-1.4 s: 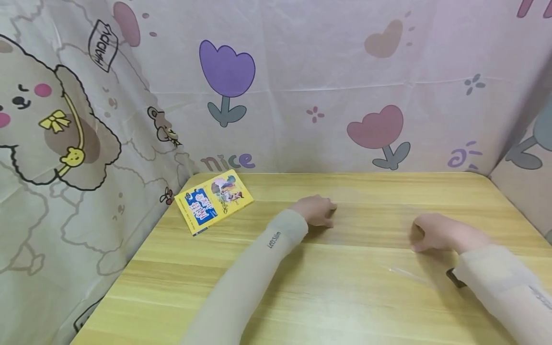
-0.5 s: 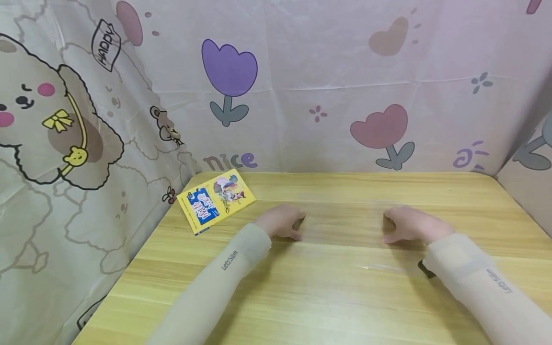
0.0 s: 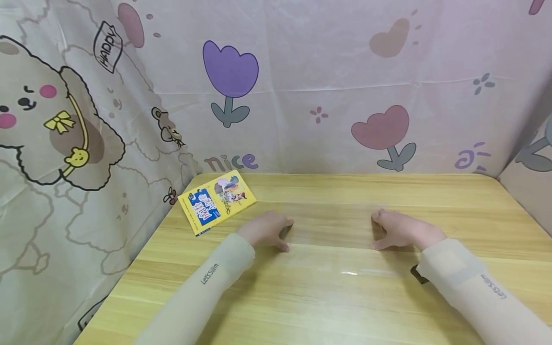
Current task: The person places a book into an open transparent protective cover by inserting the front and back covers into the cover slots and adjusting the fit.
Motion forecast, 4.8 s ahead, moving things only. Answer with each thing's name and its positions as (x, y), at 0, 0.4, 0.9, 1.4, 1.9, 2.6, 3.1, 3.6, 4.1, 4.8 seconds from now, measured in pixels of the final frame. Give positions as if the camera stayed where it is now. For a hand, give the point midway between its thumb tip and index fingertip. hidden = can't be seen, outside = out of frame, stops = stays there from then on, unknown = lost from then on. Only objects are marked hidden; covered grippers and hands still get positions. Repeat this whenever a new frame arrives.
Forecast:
left hand: (286, 241) (280, 249) (276, 253) (276, 255) (280, 253) (280, 253) (270, 239) (235, 229) (202, 229) (194, 237)
right hand: (371, 236) (366, 237) (363, 244) (363, 241) (367, 238) (367, 240) (337, 224) (295, 213) (256, 208) (242, 213)

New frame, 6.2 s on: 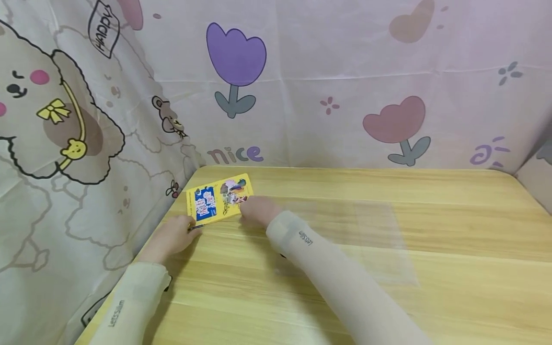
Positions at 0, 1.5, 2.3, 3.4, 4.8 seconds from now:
yellow children's book: (220, 200) (211, 219) (209, 223) (210, 215) (212, 201)
left hand: (190, 234) (176, 225) (171, 232) (171, 209) (166, 192)
right hand: (237, 222) (220, 234) (228, 234) (230, 234) (237, 213)

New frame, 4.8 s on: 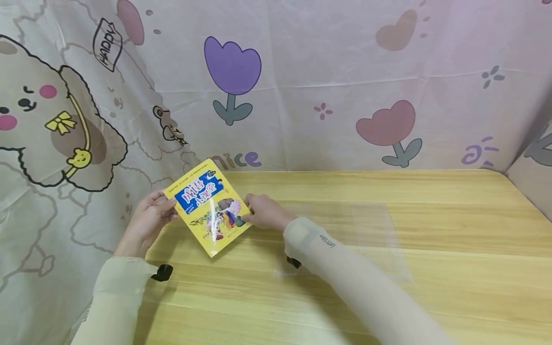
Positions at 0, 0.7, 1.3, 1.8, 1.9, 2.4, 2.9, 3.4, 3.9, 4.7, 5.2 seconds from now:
yellow children's book: (211, 205) (230, 203) (253, 201) (280, 199) (286, 200) (320, 207) (352, 217) (371, 229) (371, 235) (370, 239) (368, 240)
left hand: (167, 196) (188, 188) (213, 181) (241, 178) (247, 179) (280, 184) (314, 193) (331, 203) (333, 211) stops
right hand: (236, 216) (256, 217) (279, 219) (306, 218) (312, 219) (346, 228) (381, 242) (399, 253) (398, 262) (400, 266) (401, 268)

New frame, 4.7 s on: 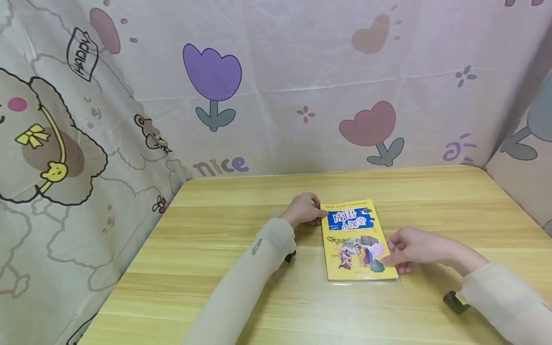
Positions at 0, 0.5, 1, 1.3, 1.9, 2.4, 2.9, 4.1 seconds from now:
left hand: (320, 213) (320, 214) (320, 215) (320, 214) (303, 216) (280, 231) (279, 246) (285, 247)
right hand: (385, 265) (386, 266) (386, 266) (387, 266) (388, 250) (378, 240) (378, 234) (367, 224)

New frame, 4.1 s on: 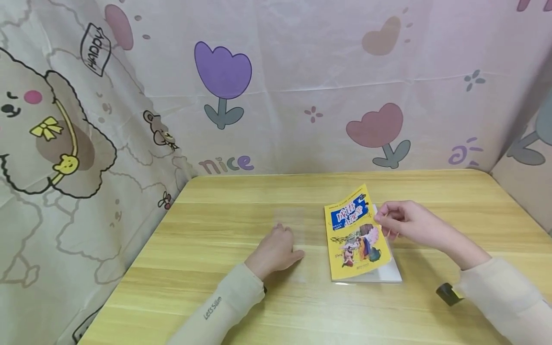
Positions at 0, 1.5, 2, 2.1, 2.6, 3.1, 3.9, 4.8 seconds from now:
transparent plastic book cover: (325, 241) (316, 241) (314, 241) (314, 241) (312, 242) (309, 242) (300, 241) (291, 227)
yellow children's book: (359, 238) (355, 241) (352, 241) (352, 241) (351, 241) (350, 241) (346, 243) (342, 242)
left hand: (291, 245) (299, 243) (299, 239) (299, 237) (297, 235) (296, 236) (294, 243) (296, 246)
right hand: (373, 224) (317, 220) (315, 227) (316, 227) (319, 225) (320, 225) (311, 232) (305, 227)

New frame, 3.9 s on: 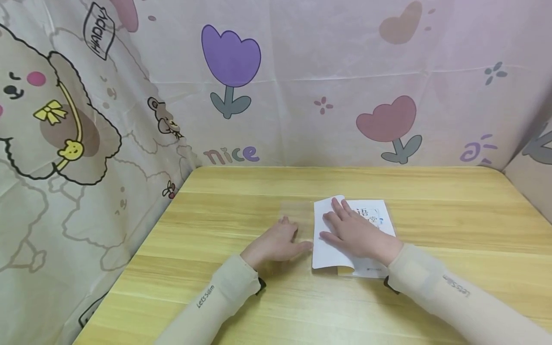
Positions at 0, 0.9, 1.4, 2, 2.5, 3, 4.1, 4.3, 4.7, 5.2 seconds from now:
transparent plastic book cover: (306, 235) (298, 220) (297, 217) (296, 215) (294, 214) hidden (288, 211) stops
yellow children's book: (354, 238) (349, 236) (348, 237) (347, 237) (345, 238) (343, 237) (340, 237) (341, 237) (339, 237) (336, 237)
right hand: (319, 226) (312, 220) (321, 221) (323, 225) (319, 226) (315, 228) (323, 235) (324, 236) (320, 237) (316, 238)

